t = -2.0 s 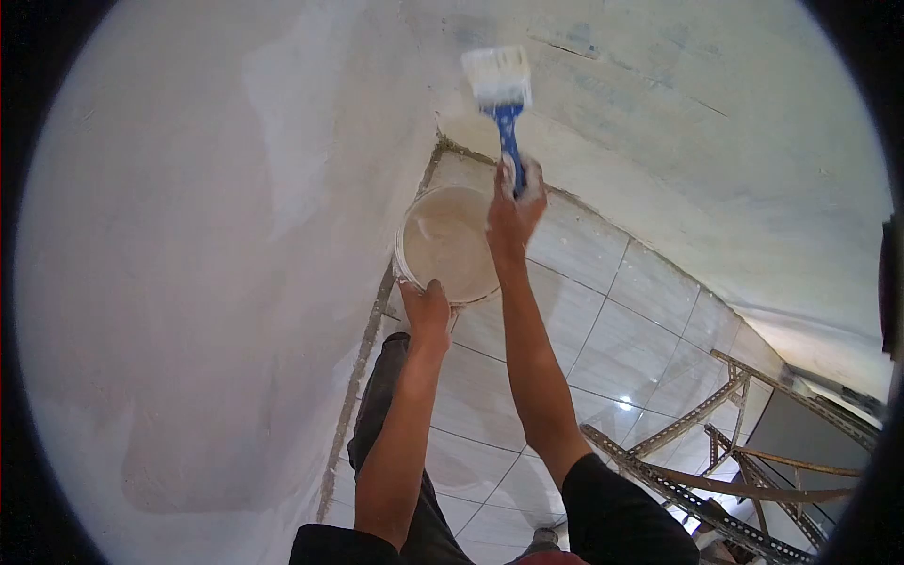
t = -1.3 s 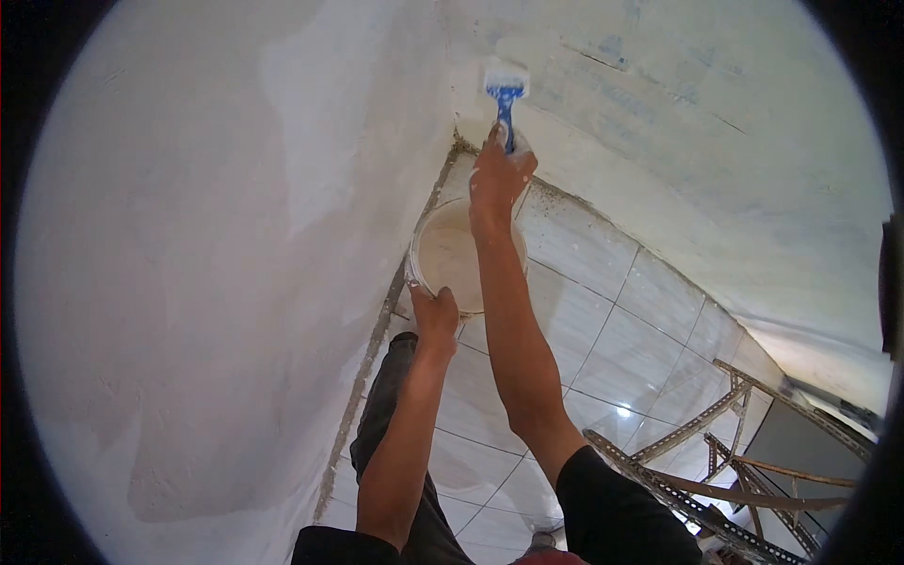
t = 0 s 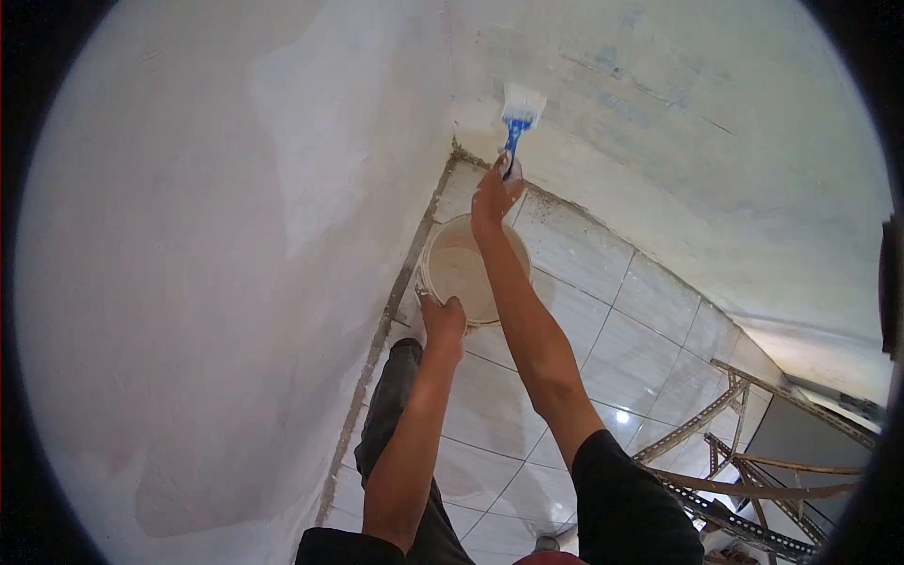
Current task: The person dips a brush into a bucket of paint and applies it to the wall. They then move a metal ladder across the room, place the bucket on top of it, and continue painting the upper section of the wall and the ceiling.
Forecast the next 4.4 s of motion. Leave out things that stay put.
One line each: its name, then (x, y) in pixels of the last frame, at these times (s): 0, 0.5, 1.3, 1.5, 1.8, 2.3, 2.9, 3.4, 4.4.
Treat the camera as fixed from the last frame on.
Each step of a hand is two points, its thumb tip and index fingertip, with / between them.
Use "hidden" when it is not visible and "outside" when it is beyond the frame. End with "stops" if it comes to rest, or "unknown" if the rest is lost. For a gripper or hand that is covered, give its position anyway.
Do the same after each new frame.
blue-handled paintbrush: (516, 130) (503, 122) (541, 154) (542, 145) (548, 86) (505, 127) (652, 70) (628, 102) (651, 304)
white plastic paint bucket: (468, 270) (465, 275) (476, 273) (472, 275) (473, 272) (464, 269) (492, 279) (486, 282) (549, 329)
left hand: (455, 304)/(442, 286) (452, 303)/(432, 280) (457, 300)/(437, 277) (459, 309)/(438, 284) (461, 306)/(440, 279) (452, 303)/(433, 284) (472, 313)/(449, 287) (464, 320)/(441, 291) (522, 357)/(506, 332)
right hand: (500, 155)/(496, 157) (493, 129)/(488, 141) (533, 175)/(529, 183) (533, 159)/(521, 166) (528, 124)/(509, 126) (506, 151)/(506, 148) (626, 97)/(602, 103) (606, 139)/(578, 144) (634, 348)/(641, 340)

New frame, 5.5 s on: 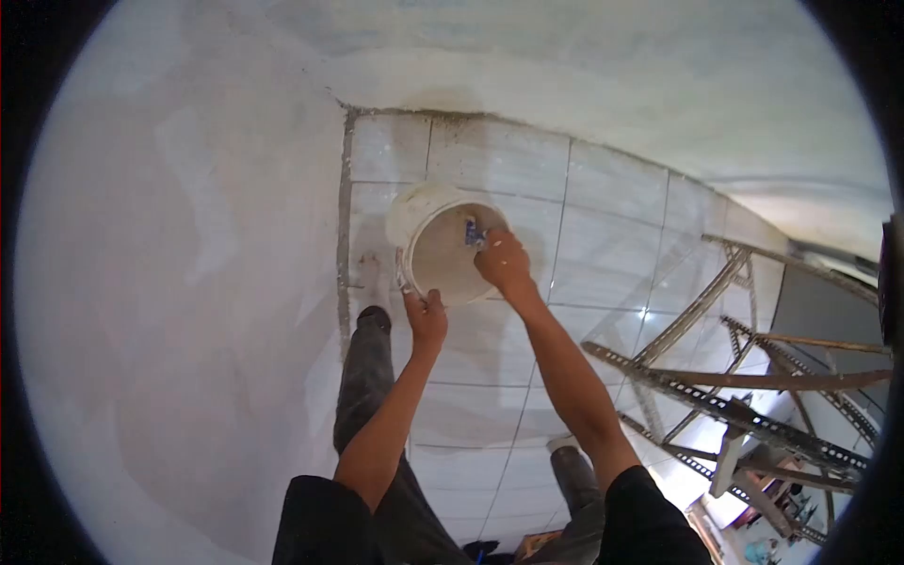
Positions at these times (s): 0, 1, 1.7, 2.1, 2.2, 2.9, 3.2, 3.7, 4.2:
blue-handled paintbrush: (476, 234) (472, 50) (445, 36) (489, 72) (492, 84) (464, 55) (425, 90) (349, 31) (380, 81)
white plastic paint bucket: (448, 247) (407, 204) (393, 191) (406, 196) (407, 197) (409, 193) (392, 194) (416, 184) (411, 189)
left hand: (433, 290)/(415, 269) (388, 244)/(366, 233) (382, 228)/(359, 216) (386, 232)/(366, 220) (387, 233)/(368, 221) (387, 232)/(374, 220) (377, 232)/(355, 212) (387, 223)/(368, 206) (392, 213)/(367, 196)
right hand: (486, 250)/(491, 240) (477, 89)/(479, 87) (437, 66)/(427, 90) (482, 97)/(473, 110) (486, 102)/(477, 116) (465, 87)/(457, 93) (425, 105)/(427, 120) (334, 63)/(331, 78) (378, 102)/(380, 112)

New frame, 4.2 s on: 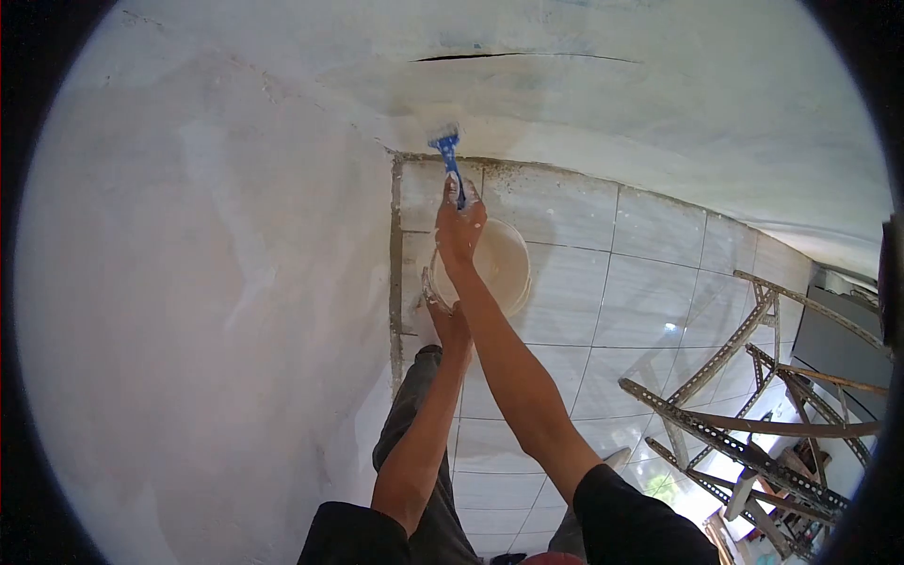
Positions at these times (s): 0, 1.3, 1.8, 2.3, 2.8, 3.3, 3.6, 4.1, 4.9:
blue-handled paintbrush: (449, 155) (614, 382) outside outside hidden hidden hidden hidden hidden
white plastic paint bucket: (483, 270) (537, 369) outside hidden hidden hidden hidden hidden hidden
left hand: (466, 296)/(437, 274) (509, 402)/(483, 380) outside unknown
right hand: (450, 182)/(450, 189) (613, 427)/(626, 407) outside outside unknown

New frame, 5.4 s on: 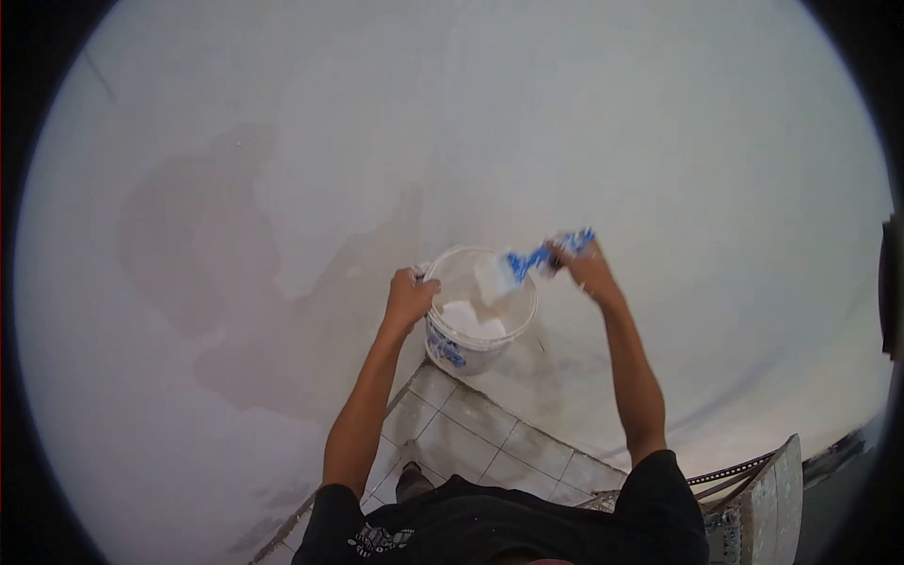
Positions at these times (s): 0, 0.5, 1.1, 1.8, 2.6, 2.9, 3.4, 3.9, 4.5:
blue-handled paintbrush: (528, 263) (526, 97) (597, 27) (627, 7) (581, 102) (566, 133) (623, 39) (566, 213) (637, 171)
white plastic paint bucket: (477, 307) (475, 278) (478, 305) (483, 308) (486, 310) (482, 311) (475, 317) (481, 307) (500, 309)
left hand: (432, 285)/(433, 280) (436, 262)/(436, 253) (440, 277)/(438, 272) (445, 282)/(449, 273) (450, 282)/(456, 272) (447, 282)/(450, 274) (445, 285)/(454, 279) (446, 279)/(453, 267) (461, 281)/(466, 273)
right hand: (546, 242)/(550, 248) (530, 122)/(529, 112) (602, 40)/(597, 28) (633, 15)/(626, 4) (645, 31)/(638, 19) (564, 151)/(560, 138) (623, 51)/(612, 34) (580, 214)/(566, 201) (644, 188)/(631, 173)

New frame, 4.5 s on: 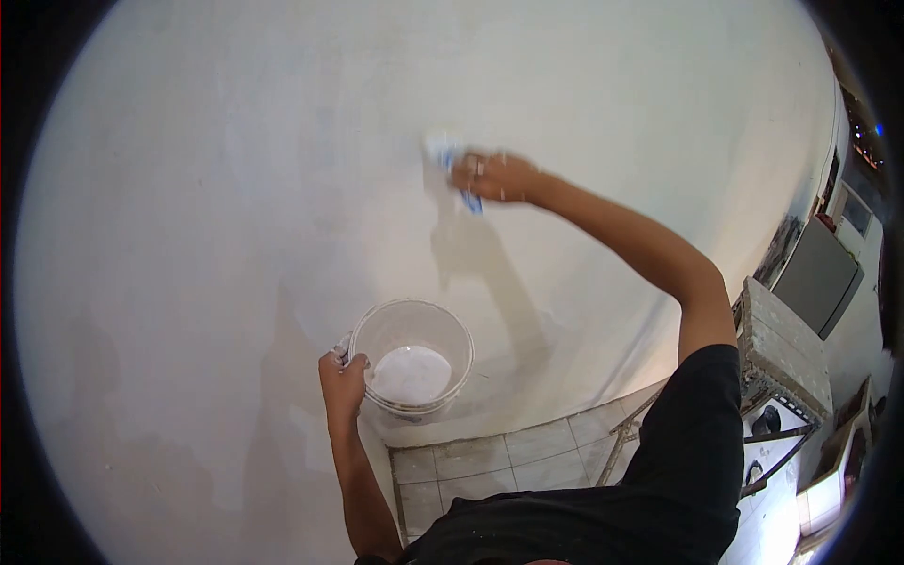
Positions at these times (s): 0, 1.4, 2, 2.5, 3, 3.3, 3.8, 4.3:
blue-handled paintbrush: (458, 168) (621, 99) (633, 76) (657, 384) (678, 529) (752, 523) hidden hidden
white plastic paint bucket: (411, 360) (575, 310) (576, 331) (569, 436) (645, 507) (735, 509) (804, 510) (813, 524)
left hand: (363, 357)/(363, 348) (535, 296)/(525, 275) (534, 325)/(523, 302) (523, 450)/(517, 424) (613, 520)/(604, 496) (707, 504)/(697, 487) (768, 517)/(771, 515) (786, 515)/(784, 520)
right hand: (472, 179)/(453, 173) (634, 116)/(621, 102) (638, 87)/(634, 75) (664, 386)/(661, 372) (678, 526)/(684, 521) (756, 521)/(759, 520) unknown

